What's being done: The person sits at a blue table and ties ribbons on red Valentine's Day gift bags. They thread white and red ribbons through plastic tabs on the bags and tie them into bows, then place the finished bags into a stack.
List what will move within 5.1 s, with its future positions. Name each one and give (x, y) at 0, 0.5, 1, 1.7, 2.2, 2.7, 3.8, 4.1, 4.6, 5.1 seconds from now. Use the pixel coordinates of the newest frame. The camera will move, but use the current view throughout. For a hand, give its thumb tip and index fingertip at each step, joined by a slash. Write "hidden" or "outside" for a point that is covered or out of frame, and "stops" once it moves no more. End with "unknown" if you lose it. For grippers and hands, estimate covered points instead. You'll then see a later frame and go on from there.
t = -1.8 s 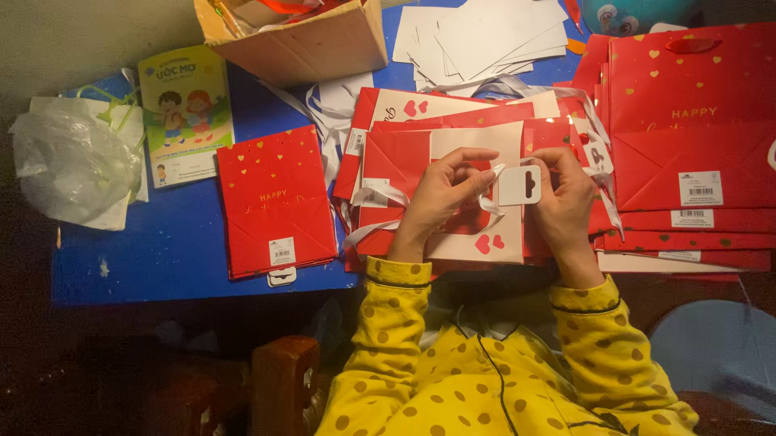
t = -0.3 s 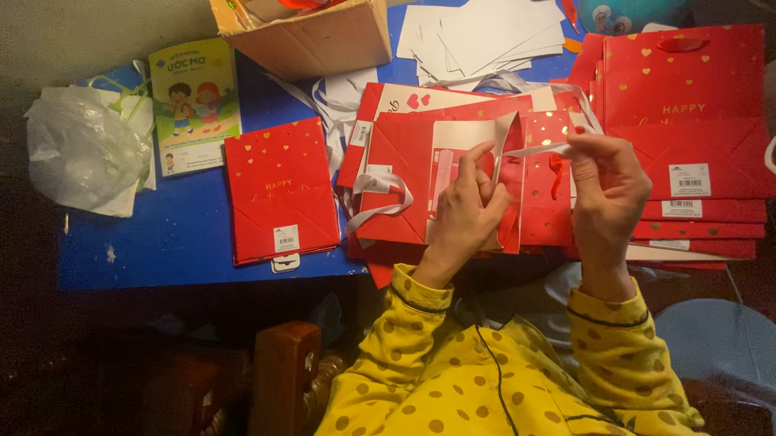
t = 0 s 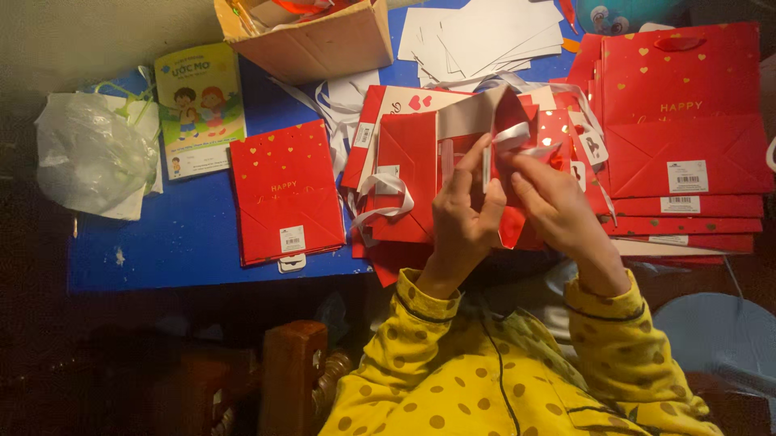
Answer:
cream and red gift bag with fish tin picture: (436, 176) (440, 149) (439, 139) (451, 157) stops
red gift bag with gold hearts: (286, 193) (286, 193) (286, 193) (286, 193) (286, 193) (286, 193) (286, 193) (157, 143) (135, 81) (261, 50)
white ribbon: (393, 202) (393, 202) (393, 202) (393, 202) (393, 202) (294, 152) (275, 155) (266, 151) (239, 143) (383, 159)
white ribbon: (514, 137) (491, 129) (500, 158) stops
white plastic hang tab: (487, 167) (480, 130) (498, 144) (520, 161) stops
left hand: (496, 182)/(484, 144) (468, 122)/(463, 83) (454, 128)/(450, 93) (160, 209)/(133, 195) (111, 254)/(92, 236) (25, 312)/(11, 291) outside (122, 186)/(125, 166) (178, 162)/(123, 166) (282, 161)/(275, 154)
right hand: (518, 178)/(509, 162) (491, 153)/(479, 148) (471, 98)/(474, 72) (360, 156)/(356, 123) (313, 188)/(300, 165) (262, 207)/(253, 188) (250, 206)/(237, 188) (233, 201)/(229, 186) (242, 151)/(235, 143) (383, 156)/(382, 128)

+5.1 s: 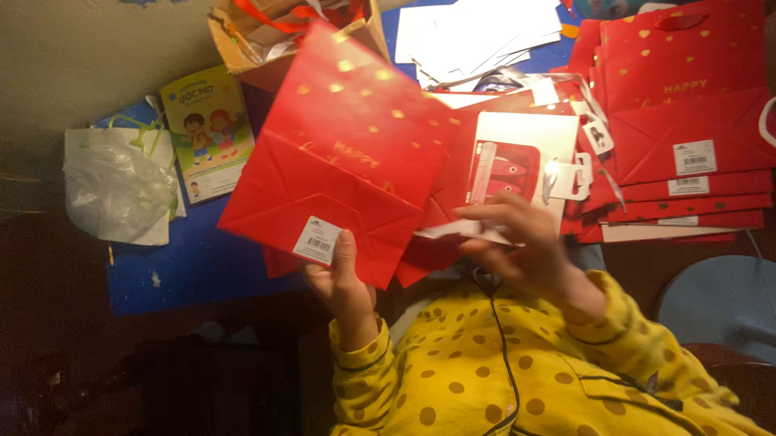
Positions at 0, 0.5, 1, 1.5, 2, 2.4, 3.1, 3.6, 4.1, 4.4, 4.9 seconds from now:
red gift bag with gold hearts: (342, 157) (478, 185) (468, 179) (458, 183) (455, 180) (455, 179) (454, 181) (457, 180) stops
white ribbon: (458, 229) (603, 196) (662, 203) (549, 180) (505, 201) (507, 209) (509, 209) (508, 210) (508, 215) (508, 214) (489, 204)
left hand: (348, 234)/(340, 226) (449, 177)/(433, 142) (546, 202)/(529, 155) (504, 184)/(498, 183) (490, 196)/(490, 184) (494, 195)/(494, 187) (504, 195)/(501, 190) (495, 205)/(501, 193) (502, 209)/(503, 198) (505, 204)/(500, 201) (479, 190)/(481, 189)
right hand: (469, 239)/(467, 213) (626, 164)/(586, 160) (649, 136)/(640, 124) (527, 156)/(523, 141) (506, 193)/(510, 187) (510, 205)/(513, 197) (517, 205)/(522, 199) stops

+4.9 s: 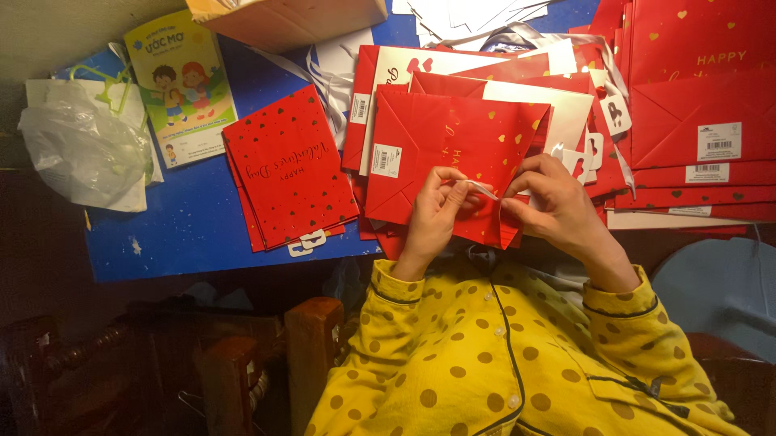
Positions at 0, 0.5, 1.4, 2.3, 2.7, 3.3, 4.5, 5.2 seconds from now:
white ribbon: (480, 189) (475, 197) (455, 176) (454, 184) (453, 166) (441, 158) (429, 173) (430, 181)
left hand: (466, 182)/(469, 180) (490, 200)/(487, 196) (486, 196)/(484, 187) (488, 201)/(487, 197) (491, 204)/(479, 199) (491, 202)/(488, 182) (484, 197)/(481, 195) (412, 172)/(425, 169)

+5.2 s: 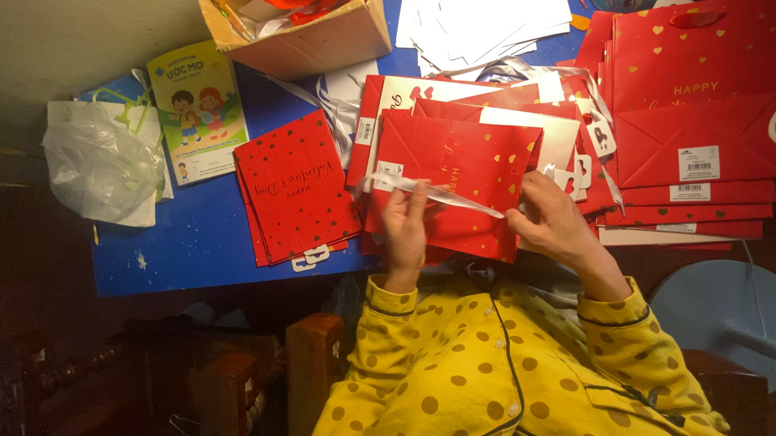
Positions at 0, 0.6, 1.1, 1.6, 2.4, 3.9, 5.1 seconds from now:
red gift bag with gold hearts: (451, 184) (457, 192) (456, 196) (469, 186) (462, 189) (461, 201) (451, 203)
white ribbon: (434, 194) (403, 200) (484, 193) (519, 190) (516, 199) (487, 184) (500, 181)
left hand: (418, 184)/(429, 182) (309, 182)/(302, 167) (470, 182)/(473, 160) (522, 179)/(528, 165) (525, 178)/(515, 177) (441, 182)/(449, 164) (514, 200)/(504, 173)
right hand: (510, 214)/(517, 202) (523, 212)/(513, 192) (515, 196)/(525, 169) (528, 190)/(535, 154) (545, 194)/(531, 170) (581, 171)/(581, 164) (519, 194)/(518, 185)

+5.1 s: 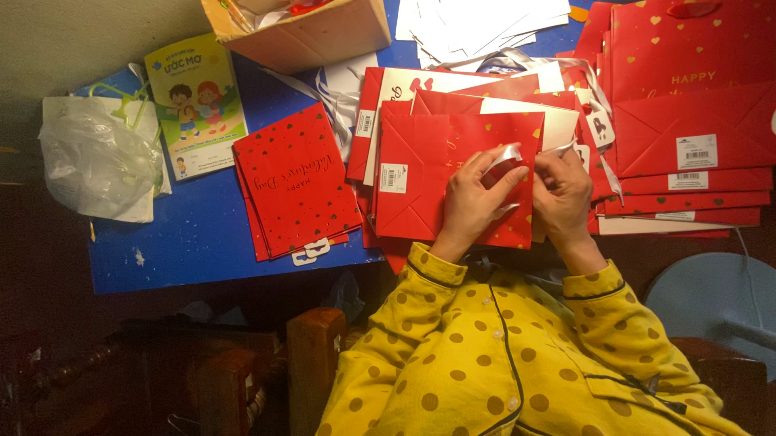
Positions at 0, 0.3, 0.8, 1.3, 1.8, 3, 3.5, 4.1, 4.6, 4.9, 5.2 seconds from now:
red gift bag with gold hearts: (458, 179) (461, 180) (451, 165) (453, 163) (452, 165) (451, 166) (453, 167) stops
white ribbon: (509, 155) (497, 164) (483, 150) (487, 150) (490, 139) (488, 159) (490, 159) stops
left hand: (525, 172)/(514, 145) (500, 162)/(499, 167) (491, 155)/(491, 153) (493, 159)/(492, 142) (512, 157)/(509, 138) (500, 153)/(500, 153) (495, 156)/(497, 149) (502, 158)/(505, 148) (509, 158)/(506, 153) stops
right hand: (528, 169)/(528, 160) (531, 169)/(532, 159) (523, 150)/(524, 143) (525, 151)/(529, 136) (529, 158)/(524, 148) (534, 142)/(539, 135) (540, 142)/(542, 143) (529, 148)/(526, 144) (537, 153)/(530, 149) (535, 157)/(529, 152) (529, 158)/(527, 149)

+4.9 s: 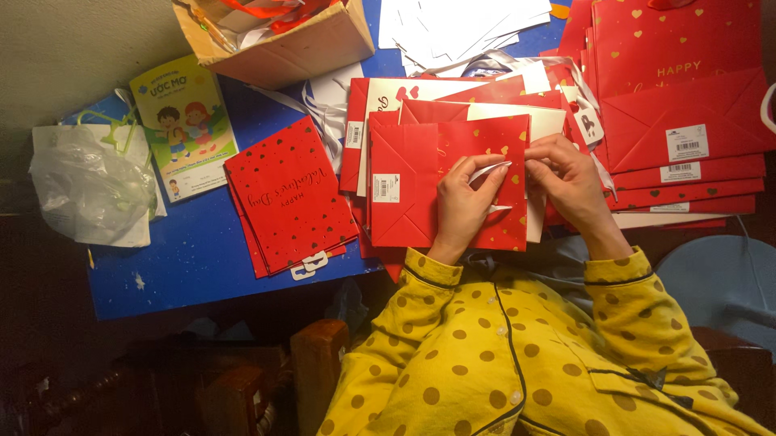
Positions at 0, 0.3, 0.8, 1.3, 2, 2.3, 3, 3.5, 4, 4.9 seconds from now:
white ribbon: (487, 172) (488, 174) (489, 170) (488, 171) (492, 175) (502, 173) (503, 172) (512, 177) (543, 162) (489, 166)
left hand: (503, 170)/(501, 160) (505, 167)/(501, 161) (498, 173)/(489, 151) (481, 178)/(479, 155) (493, 181)/(495, 167) (499, 179)/(502, 172) (504, 178)/(503, 168) (502, 178)/(502, 170) (536, 197)/(506, 166) (476, 185)/(460, 140)
right hand: (529, 164)/(523, 159) (523, 164)/(521, 156) (527, 158)/(532, 152) (525, 159)/(525, 157) (521, 170)/(518, 161) (528, 163)/(531, 150) (524, 164)/(531, 153) (531, 156)/(535, 147) (553, 149)/(549, 147) (498, 202)/(484, 180)

